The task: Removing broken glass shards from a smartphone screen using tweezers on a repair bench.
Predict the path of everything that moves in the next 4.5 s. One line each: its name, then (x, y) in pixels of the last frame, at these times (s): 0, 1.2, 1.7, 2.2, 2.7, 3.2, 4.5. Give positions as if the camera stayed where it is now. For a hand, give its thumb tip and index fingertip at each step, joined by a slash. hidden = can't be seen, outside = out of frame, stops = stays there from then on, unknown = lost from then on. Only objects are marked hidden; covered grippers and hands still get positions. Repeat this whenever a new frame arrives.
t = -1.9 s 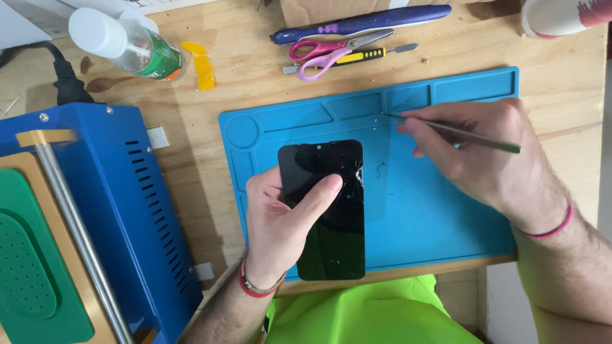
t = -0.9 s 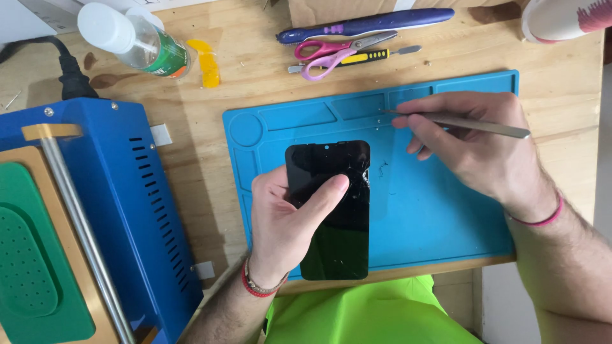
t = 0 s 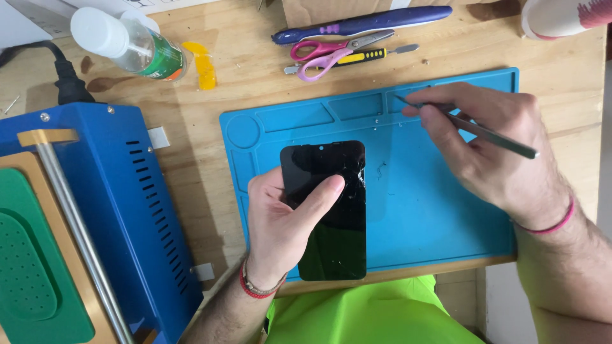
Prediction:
silver metal scalpel: (466, 125) (482, 122) (458, 132) (456, 130) (449, 130) (450, 128) (446, 132)
left hand: (340, 180)/(342, 177) (346, 181)/(346, 193) (345, 177)/(344, 187) (347, 178)/(348, 187) (348, 179)/(350, 181) (348, 179)/(346, 195) (349, 180)/(335, 206)
right hand: (426, 109)/(411, 100) (456, 142)/(437, 131) (414, 157)/(418, 146) stops

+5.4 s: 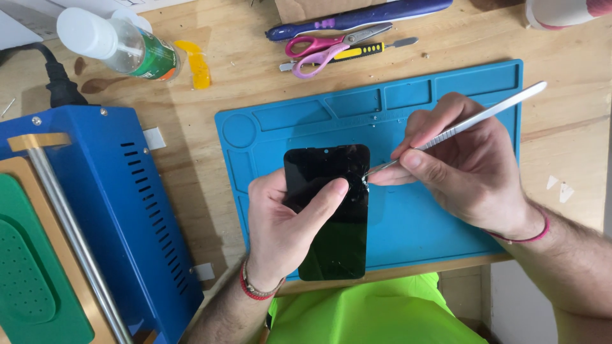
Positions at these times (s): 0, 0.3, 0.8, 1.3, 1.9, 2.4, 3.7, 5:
cracked black smartphone screen: (330, 212) (328, 215) (329, 221) (329, 219) (328, 222) stops
left hand: (342, 181)/(332, 200) (343, 185)/(332, 200) (351, 191)/(339, 208) (349, 190)/(329, 212) (348, 191)/(313, 216) (348, 195)/(326, 216) (350, 196)/(331, 216) (351, 197)/(317, 224)
right hand: (408, 161)/(414, 147) (407, 165)/(418, 154) (403, 174)/(409, 165) (411, 168)/(419, 157) (405, 175)/(412, 165) (409, 179)/(416, 171) (402, 178)/(410, 168) (403, 178)/(408, 167)

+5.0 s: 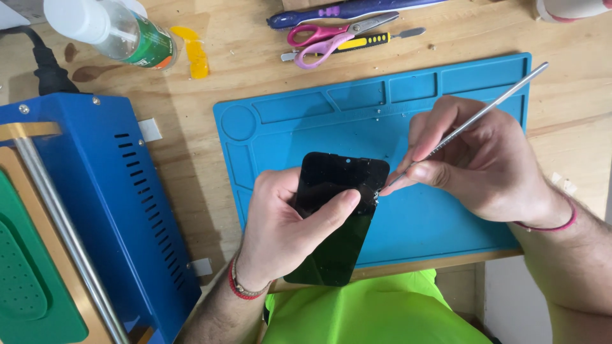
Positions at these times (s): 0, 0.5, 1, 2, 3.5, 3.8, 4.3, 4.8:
silver metal scalpel: (463, 129) (459, 130) (467, 131) (465, 130) (469, 132) (470, 132) (465, 134) (455, 141)
left hand: (356, 193)/(321, 220) (356, 198)/(325, 223) (357, 195)/(321, 220) (355, 191)/(346, 205) (355, 194)/(316, 219) (356, 193)/(331, 215) (355, 193)/(323, 218) (361, 204)/(316, 226)
right hand: (410, 173)/(416, 162) (412, 176)/(417, 165) (410, 177)/(415, 169) (410, 176)/(417, 165) (415, 178)/(422, 168) (417, 177)/(424, 168) (407, 182)/(412, 170) (410, 193)/(412, 181)

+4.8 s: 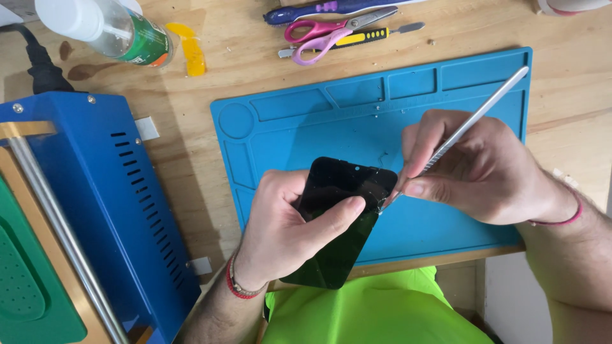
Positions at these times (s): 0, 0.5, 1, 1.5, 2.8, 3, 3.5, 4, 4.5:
silver metal scalpel: (455, 137) (464, 134) (465, 128) (453, 124) (455, 122) (462, 124) (458, 132) (465, 139) (439, 171)
left hand: (360, 202)/(315, 224) (355, 193)/(323, 218) (355, 191)/(336, 211) (356, 190)/(358, 192) (350, 179)/(355, 166) (350, 182)/(325, 201) (354, 190)/(348, 192) (360, 196)/(348, 206) (346, 184)/(344, 179)
right hand: (410, 190)/(412, 178) (414, 180)/(419, 172) (412, 176)/(419, 164) (408, 172)/(414, 160) (414, 160)/(421, 148) (411, 169)/(417, 158) (412, 180)/(418, 169) (413, 190)/(420, 182) (395, 216)/(397, 214)

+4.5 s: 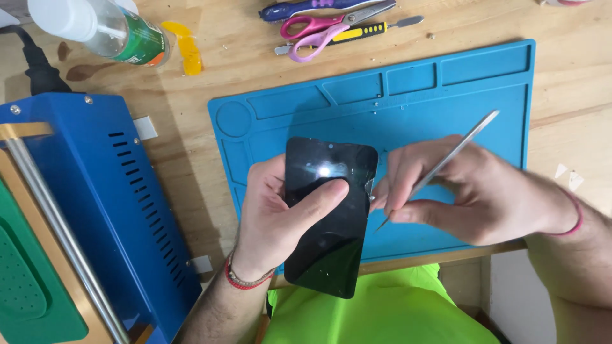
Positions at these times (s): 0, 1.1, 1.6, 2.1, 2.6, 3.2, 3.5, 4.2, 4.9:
cracked black smartphone screen: (326, 217) (338, 217) (331, 216) (326, 214) stops
silver metal scalpel: (438, 169) (442, 172) (450, 162) (454, 142) (455, 132) (447, 135) (446, 133) (523, 130) (491, 97)
left hand: (345, 183)/(343, 178) (361, 194)/(369, 182) (350, 190)/(344, 190) (344, 184)/(334, 196) (346, 184)/(325, 204) (346, 183)/(329, 199) (344, 181)/(321, 204) stops
right hand: (394, 215)/(396, 213) (385, 205)/(398, 207) (405, 189)/(413, 202) (388, 173)/(404, 163) (396, 167)/(395, 168) (389, 192)/(414, 181) (395, 174)/(404, 179) (550, 92)/(459, 104) (431, 97)/(414, 104)

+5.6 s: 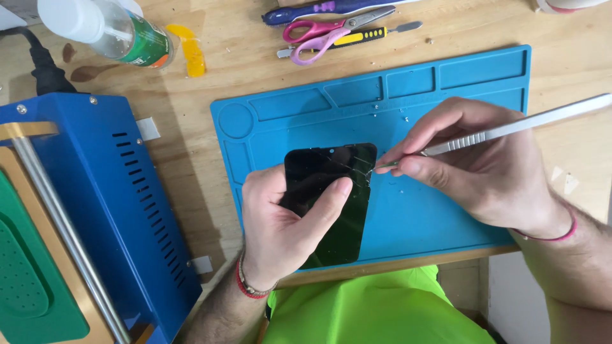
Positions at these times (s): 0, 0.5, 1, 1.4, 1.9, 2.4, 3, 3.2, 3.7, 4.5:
cracked black smartphone screen: (328, 206) (329, 208) (330, 209) (332, 211) (334, 217) (331, 215) (332, 218) (333, 219) (335, 223) (336, 226)
silver metal scalpel: (493, 134) (486, 138) (486, 137) (483, 140) (489, 143) (484, 141) (475, 140) (467, 140) (460, 143) (447, 142)
left hand: (346, 180)/(348, 170) (347, 179)/(346, 171) (346, 179)/(347, 171) (350, 183)/(346, 182) (358, 191)/(363, 185) (351, 188)/(347, 187) (357, 191)/(343, 204) (358, 192)/(336, 213) (363, 201)/(356, 210) (366, 204)/(363, 209)
right hand: (404, 171)/(407, 151) (403, 173)/(410, 155) (403, 171)/(411, 156) (399, 177)/(402, 165) (400, 192)/(405, 182) (402, 187)/(404, 175) (396, 196)/(400, 185) (396, 198)/(398, 187) (399, 204)/(399, 198) (403, 205)/(408, 195)

